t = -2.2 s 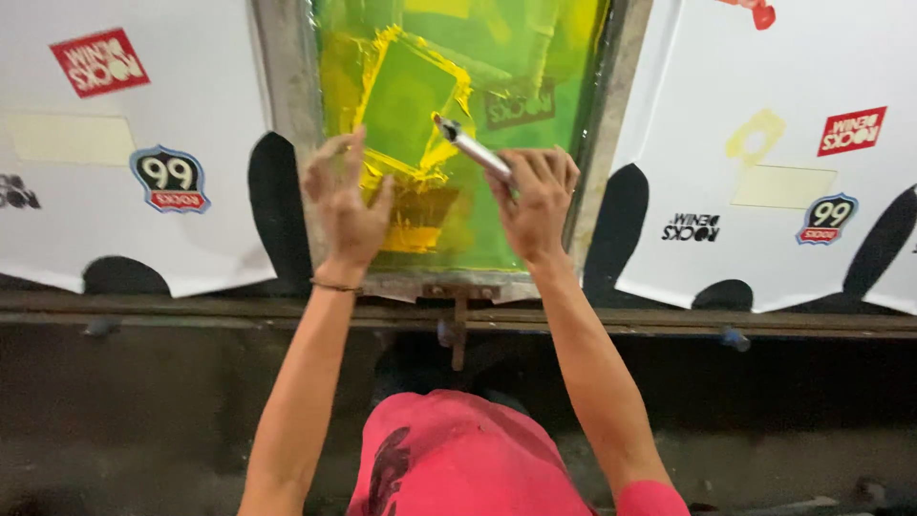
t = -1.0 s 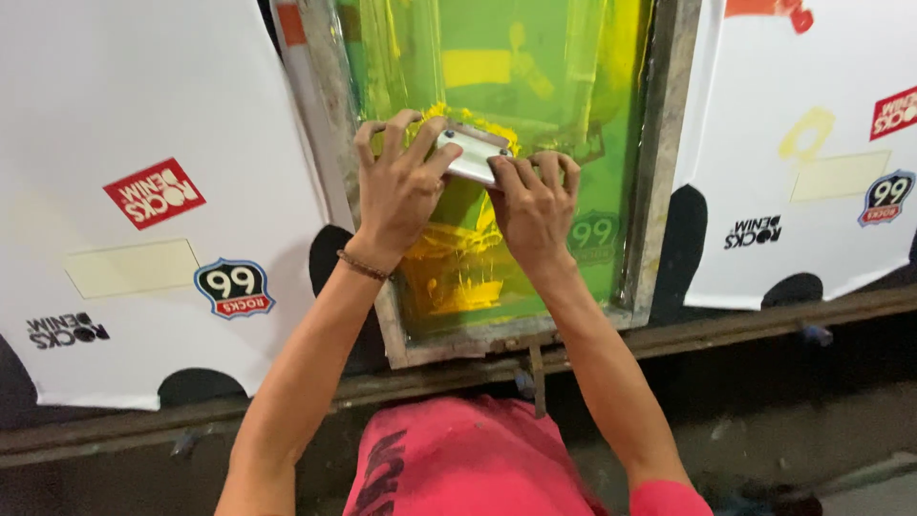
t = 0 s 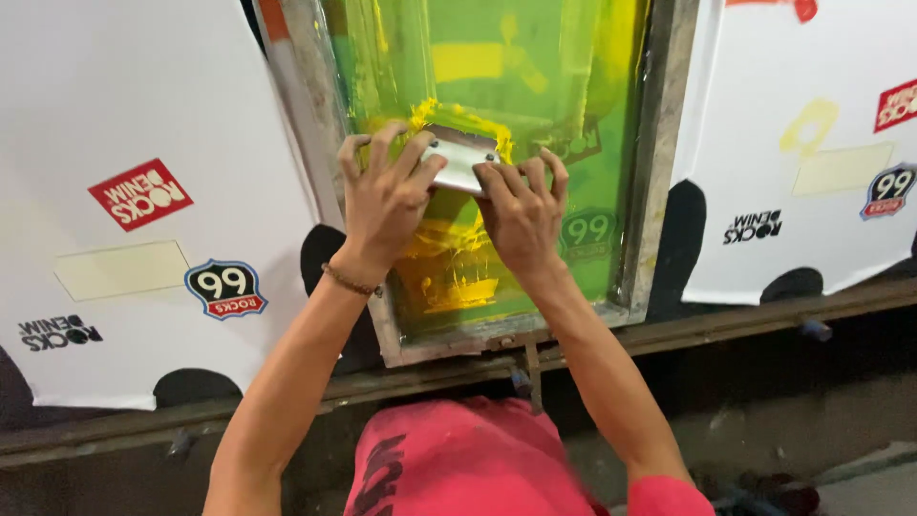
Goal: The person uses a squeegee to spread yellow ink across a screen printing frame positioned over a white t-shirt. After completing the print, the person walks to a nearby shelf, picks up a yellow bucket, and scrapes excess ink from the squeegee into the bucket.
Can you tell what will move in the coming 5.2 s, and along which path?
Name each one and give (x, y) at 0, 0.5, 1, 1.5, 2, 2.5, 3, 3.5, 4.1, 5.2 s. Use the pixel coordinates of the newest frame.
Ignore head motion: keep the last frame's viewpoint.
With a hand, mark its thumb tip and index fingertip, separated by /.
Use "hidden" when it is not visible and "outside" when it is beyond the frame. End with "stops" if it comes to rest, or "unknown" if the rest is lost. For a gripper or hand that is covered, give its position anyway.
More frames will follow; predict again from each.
metal squeegee with yellow-inked blade: (457, 161) (438, 244) (510, 208) (597, 217) (653, 214) (659, 212) (655, 211) (660, 207) (660, 219) (588, 199)
green screen printing frame with yellow ink: (494, 143) (494, 143) (494, 143) (494, 143) (496, 139) (510, 143) (497, 148) (495, 146) (500, 162) (497, 147)
left hand: (436, 164)/(435, 165) (407, 260)/(422, 252) (391, 253)/(361, 223) (381, 264)/(340, 244) (378, 257)/(346, 238) (382, 257)/(350, 239) (382, 256)/(349, 230) (374, 251)/(340, 222) (378, 260)/(345, 233) (408, 252)/(374, 224)
right hand: (468, 182)/(478, 168) (452, 265)/(457, 254) (526, 228)/(523, 236) (614, 230)/(612, 230) (677, 212)/(672, 225) (687, 216)/(679, 222) (684, 217)/(682, 217) (685, 213)/(690, 213) (686, 222)/(685, 220) (607, 224)/(610, 210)

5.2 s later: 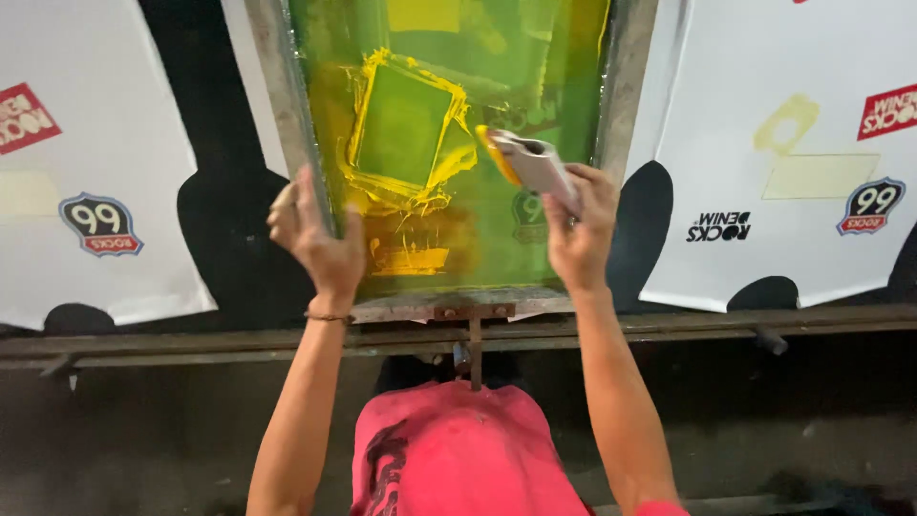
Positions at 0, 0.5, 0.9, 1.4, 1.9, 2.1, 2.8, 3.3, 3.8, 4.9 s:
metal squeegee with yellow-inked blade: (530, 166) (410, 121) (397, 122) (390, 85) (385, 159) (383, 192) (389, 155) (373, 202) (418, 189) (594, 176)
left hand: (348, 201)/(308, 164) (379, 152)/(376, 121) (352, 146)/(363, 127) (366, 83)/(363, 71) (360, 161)/(350, 160) (357, 205)/(348, 192) (361, 164)/(354, 155) (345, 214)/(344, 202) (346, 205)/(328, 167) (329, 217)/(291, 181)
right hand: (545, 193)/(552, 180) (424, 144)/(430, 131) (408, 153)/(416, 139) (406, 97)/(424, 81) (404, 183)/(418, 175) (397, 216)/(408, 204) (407, 181)/(417, 172) (387, 220)/(399, 205) (431, 209)/(443, 202) (605, 175)/(601, 182)

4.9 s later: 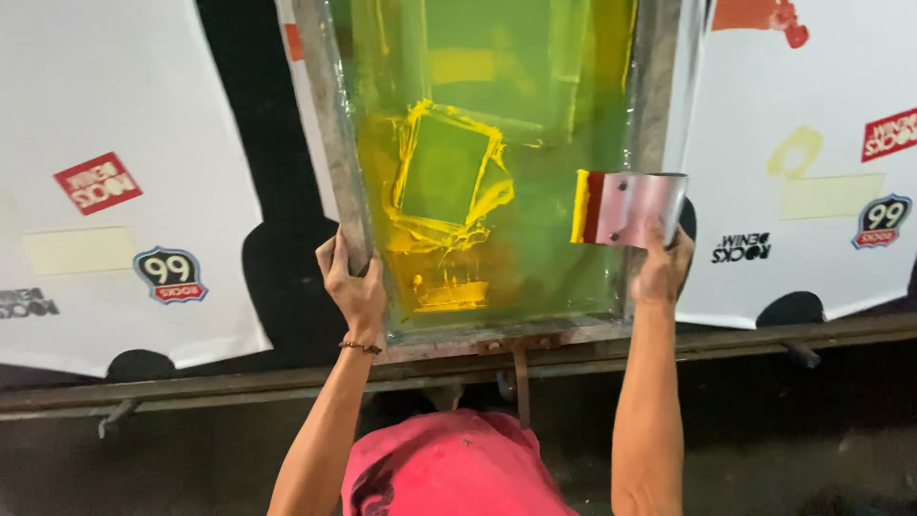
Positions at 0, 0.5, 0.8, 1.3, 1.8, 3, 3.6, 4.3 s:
metal squeegee with yellow-inked blade: (629, 209) (641, 207) (642, 216) (635, 221) (638, 221) (623, 220) (457, 172) (434, 159)
left hand: (376, 256)/(342, 226) (367, 251)/(333, 216) (371, 257)/(339, 219) (366, 265)/(337, 223) (363, 261)/(333, 219) (366, 256)/(333, 219) (423, 205)/(402, 167) (410, 178)/(408, 165)
right hand: (640, 208)/(636, 215) (660, 207)/(664, 214) (654, 224)/(660, 222) (664, 224)/(661, 231) (671, 229)/(673, 234) (655, 212)/(657, 220) (468, 190)/(480, 171) (456, 189)/(463, 175)

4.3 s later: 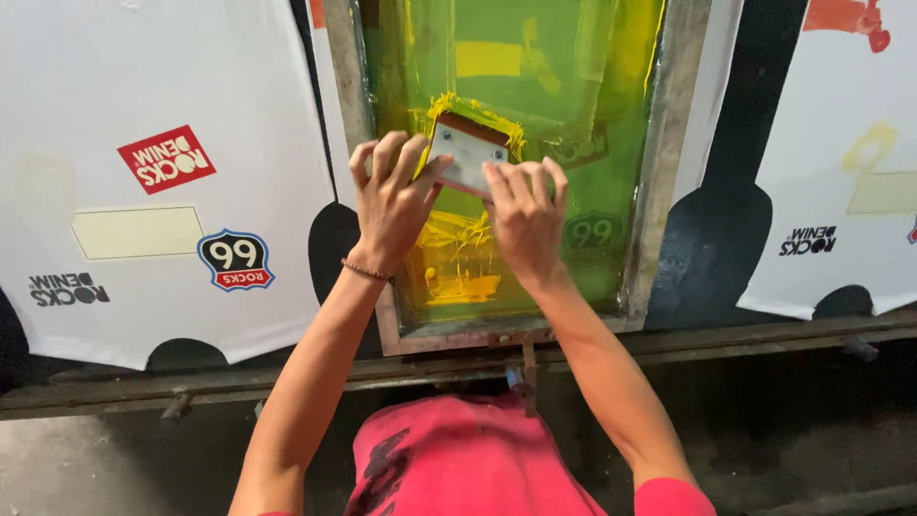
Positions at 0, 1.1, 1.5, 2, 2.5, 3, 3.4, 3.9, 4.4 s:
metal squeegee with yellow-inked blade: (466, 155) (460, 174) (450, 225) (466, 156) (445, 232) (473, 203) (519, 181) (590, 190) (661, 205)
left hand: (442, 173)/(443, 160) (436, 187)/(432, 177) (425, 236)/(427, 224) (441, 168)/(440, 158) (415, 256)/(419, 239) (450, 209)/(455, 201) (395, 242)/(380, 210) (391, 263)/(348, 230) (389, 260)/(354, 224)
right hand: (484, 185)/(492, 171) (472, 202)/(490, 191) (473, 243)/(480, 230) (477, 185)/(497, 173) (458, 260)/(466, 243) (480, 217)/(497, 200) (533, 198)/(525, 208) (603, 212)/(591, 210) (671, 226)/(670, 222)

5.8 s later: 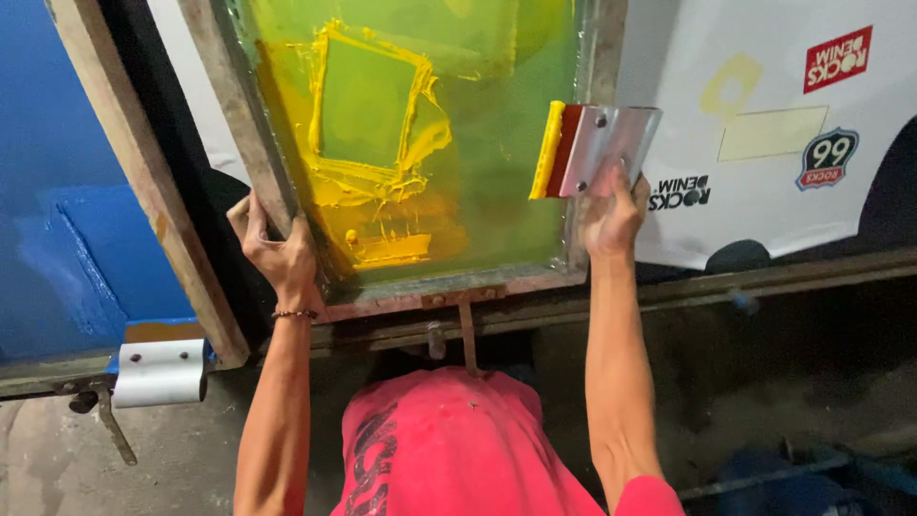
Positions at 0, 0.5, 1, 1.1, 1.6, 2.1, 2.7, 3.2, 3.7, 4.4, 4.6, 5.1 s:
metal squeegee with yellow-inked blade: (595, 151) (588, 148) (581, 150) (580, 149) (571, 149) (383, 94) (352, 83) (360, 64) (341, 158) (357, 74) (350, 122) (336, 193)
green screen printing frame with yellow ink: (424, 97) (411, 94) (410, 95) (409, 91) (405, 82) (406, 73) stops
left hand: (297, 219)/(251, 177) (283, 212)/(234, 176) (289, 216)/(240, 179) (287, 214)/(239, 178) (285, 213)/(233, 176) (313, 165)/(265, 120) (323, 97)/(320, 86) (319, 55)/(327, 46) (310, 173)/(312, 164) (324, 80)/(324, 80) (315, 130)/(319, 127) (305, 201)/(307, 192)
right hand: (606, 165)/(612, 162) (604, 150)/(608, 149) (604, 148)/(603, 142) (605, 150)/(601, 145) (590, 149)/(590, 151) (397, 121)/(419, 111) (382, 99)/(389, 87) (384, 69)/(392, 55) (368, 183)/(379, 180) (380, 102)/(397, 98) (374, 147)/(383, 143) (362, 205)/(365, 197)

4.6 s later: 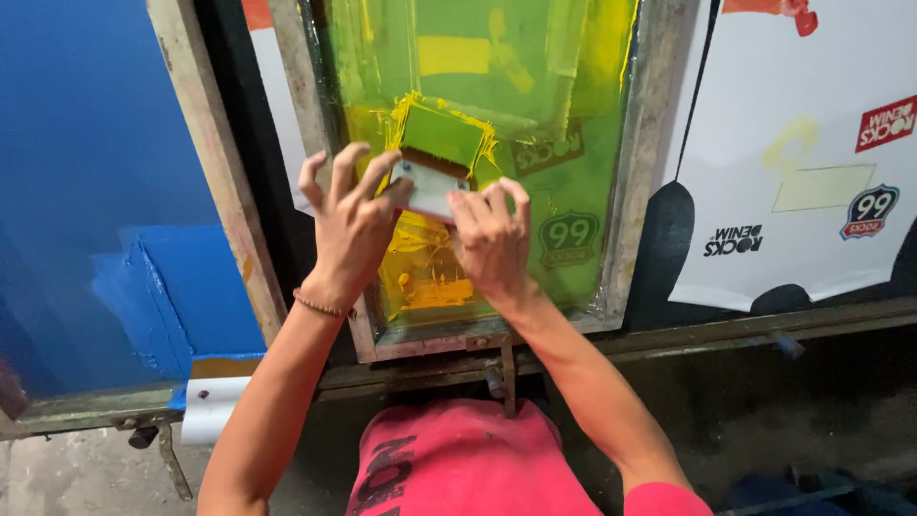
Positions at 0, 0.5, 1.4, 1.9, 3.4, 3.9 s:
metal squeegee with yellow-inked blade: (430, 183) (412, 247) (536, 222) (651, 250) (716, 282) (668, 242)
green screen printing frame with yellow ink: (480, 140) (480, 140) (480, 140) (485, 147) (564, 163) (520, 137)
left hand: (400, 191)/(404, 190) (384, 253)/(389, 247) (370, 273)/(316, 243) (372, 275)/(331, 249) (417, 297)/(388, 256) (376, 291)/(349, 252)
right hand: (447, 205)/(456, 201) (432, 257)/(436, 250) (560, 232)/(543, 229) (669, 263)/(656, 253) (744, 274)/(740, 285) (694, 257)/(688, 226)

